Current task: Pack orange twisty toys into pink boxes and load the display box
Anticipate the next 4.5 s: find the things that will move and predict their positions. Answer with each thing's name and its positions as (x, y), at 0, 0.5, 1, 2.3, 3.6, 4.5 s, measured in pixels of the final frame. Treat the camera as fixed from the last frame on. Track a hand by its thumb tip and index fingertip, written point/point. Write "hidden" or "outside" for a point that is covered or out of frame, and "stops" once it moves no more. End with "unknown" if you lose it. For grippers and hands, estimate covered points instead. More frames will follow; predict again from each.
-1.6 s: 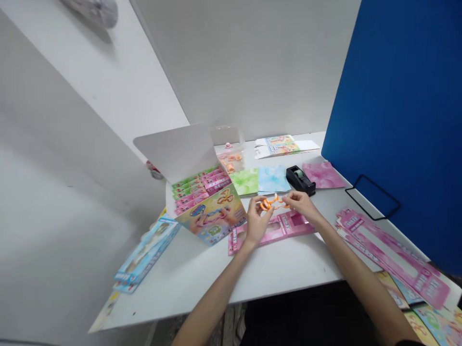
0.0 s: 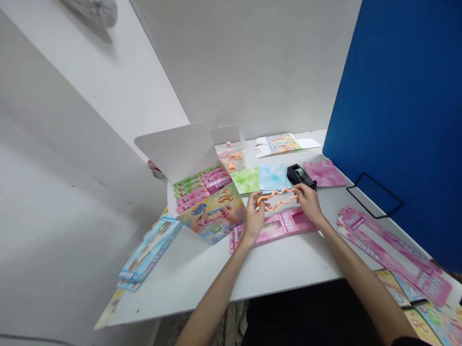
orange and white twisty toy: (278, 199) (280, 197) (285, 202) (289, 202) (295, 203) (292, 205)
left hand: (264, 201)/(262, 193) (266, 200)/(266, 198) (272, 205)/(274, 200) (273, 203)/(276, 203) (275, 208)/(282, 207) (278, 204)/(279, 211)
right hand: (294, 189)/(292, 193) (297, 187)/(296, 191) (299, 189)/(297, 189) (303, 193)/(303, 193) (310, 188)/(309, 190) (306, 190)/(305, 192)

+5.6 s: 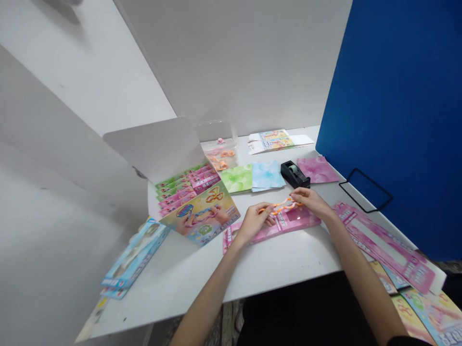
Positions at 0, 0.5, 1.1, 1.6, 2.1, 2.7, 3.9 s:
left hand: (277, 205)/(277, 208) (281, 209)/(279, 209) (277, 206)/(275, 205) (279, 207)/(278, 207) (280, 209)/(278, 206) (285, 212)/(285, 219) (283, 212)/(281, 224)

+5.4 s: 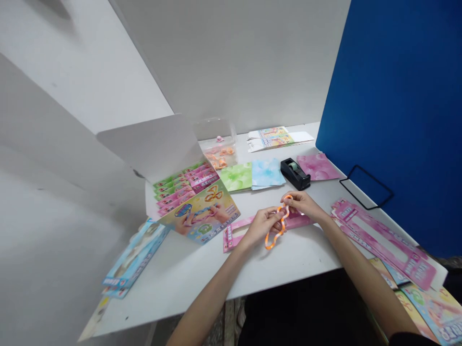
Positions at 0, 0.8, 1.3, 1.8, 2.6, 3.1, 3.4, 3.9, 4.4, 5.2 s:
orange and white twisty toy: (279, 222) (285, 201) (285, 200) (281, 200) (281, 199) (306, 196) (304, 195) (299, 197) (307, 196) (283, 214)
pink window box: (255, 229) (255, 229) (255, 229) (255, 229) (255, 229) (254, 229) (256, 227) (257, 227) (263, 219) (271, 218)
pink cardboard insert tray: (300, 217) (300, 217) (300, 217) (300, 217) (300, 217) (295, 201) (298, 199) (299, 199) (308, 196) hidden
left hand: (287, 212)/(287, 213) (277, 204)/(280, 206) (274, 204)/(276, 204) (275, 209)/(272, 195) (269, 207)/(271, 200) (281, 223)/(273, 193) (285, 223)/(278, 194) (285, 222)/(279, 193) (281, 224)/(276, 196) (289, 228)/(286, 201)
right hand: (282, 200)/(282, 203) (299, 184)/(299, 188) (296, 184)/(297, 186) (294, 200)/(292, 192) (295, 196)/(294, 190) (321, 176)/(320, 180) (318, 178)/(316, 180) (303, 189)/(301, 187) (312, 190)/(313, 186) (295, 213)/(291, 208)

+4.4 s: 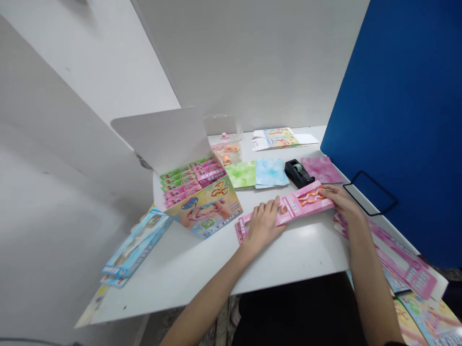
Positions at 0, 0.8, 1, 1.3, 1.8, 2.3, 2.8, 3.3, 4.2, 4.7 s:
orange and white twisty toy: (310, 198) (286, 215) (280, 205) (280, 199) (272, 203) (273, 206) (274, 208) (277, 199) (284, 202) (286, 203)
pink window box: (268, 217) (275, 217) (282, 204) (277, 200) (269, 203) (271, 207) (273, 208) (277, 199) (289, 201) (289, 202)
left hand: (284, 224)/(280, 196) (291, 229)/(290, 202) (301, 234)/(300, 226) (286, 212)/(285, 198) (279, 218)/(275, 192) (286, 221)/(281, 194) (289, 225)/(286, 200) (278, 209)/(267, 185) (264, 195)/(250, 182) (264, 195)/(256, 186)
right hand: (316, 192)/(317, 189) (298, 214)/(294, 209) (305, 200)/(302, 195) (304, 196)/(299, 192) (300, 207)/(294, 205) (298, 207)/(292, 205) (298, 211)/(291, 205) (302, 207)/(305, 210) (321, 211)/(297, 189) (305, 213)/(294, 190)

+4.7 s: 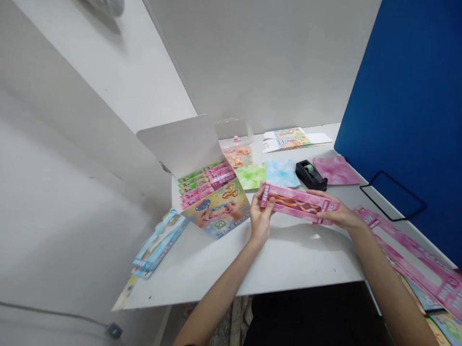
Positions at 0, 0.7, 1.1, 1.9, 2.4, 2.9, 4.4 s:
orange and white twisty toy: (296, 205) (324, 196) hidden hidden hidden hidden hidden
pink window box: (299, 204) (305, 204) (300, 234) (302, 241) (298, 247) (297, 249) (294, 252)
left hand: (273, 196)/(265, 188) (298, 218)/(296, 209) (302, 216)/(288, 197) (306, 223)/(294, 208) (306, 222)/(295, 208) (306, 222)/(287, 200) (309, 229)/(314, 235)
right hand: (316, 216)/(305, 191) (345, 198)/(306, 199) (308, 203)/(305, 183) (317, 194)/(302, 196) (307, 202)/(296, 199) (305, 213)/(298, 206) (307, 214)/(310, 212)

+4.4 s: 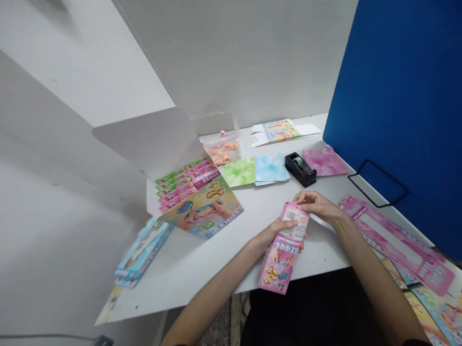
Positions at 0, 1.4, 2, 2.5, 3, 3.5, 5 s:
pink window box: (284, 247) (283, 221) (282, 208) (283, 209) (280, 204) (279, 202) (266, 194)
left hand: (298, 223)/(304, 228) (272, 200)/(264, 195) (280, 216)/(286, 212) (282, 216)/(289, 214) (278, 212)/(286, 210) (278, 211)/(285, 208) (268, 202)/(271, 191)
right hand: (297, 208)/(299, 206) (300, 186)/(292, 182) (307, 169)/(312, 173) (306, 168)/(310, 170) (307, 167)/(311, 169) (307, 170)/(313, 171) (276, 194)/(277, 185)

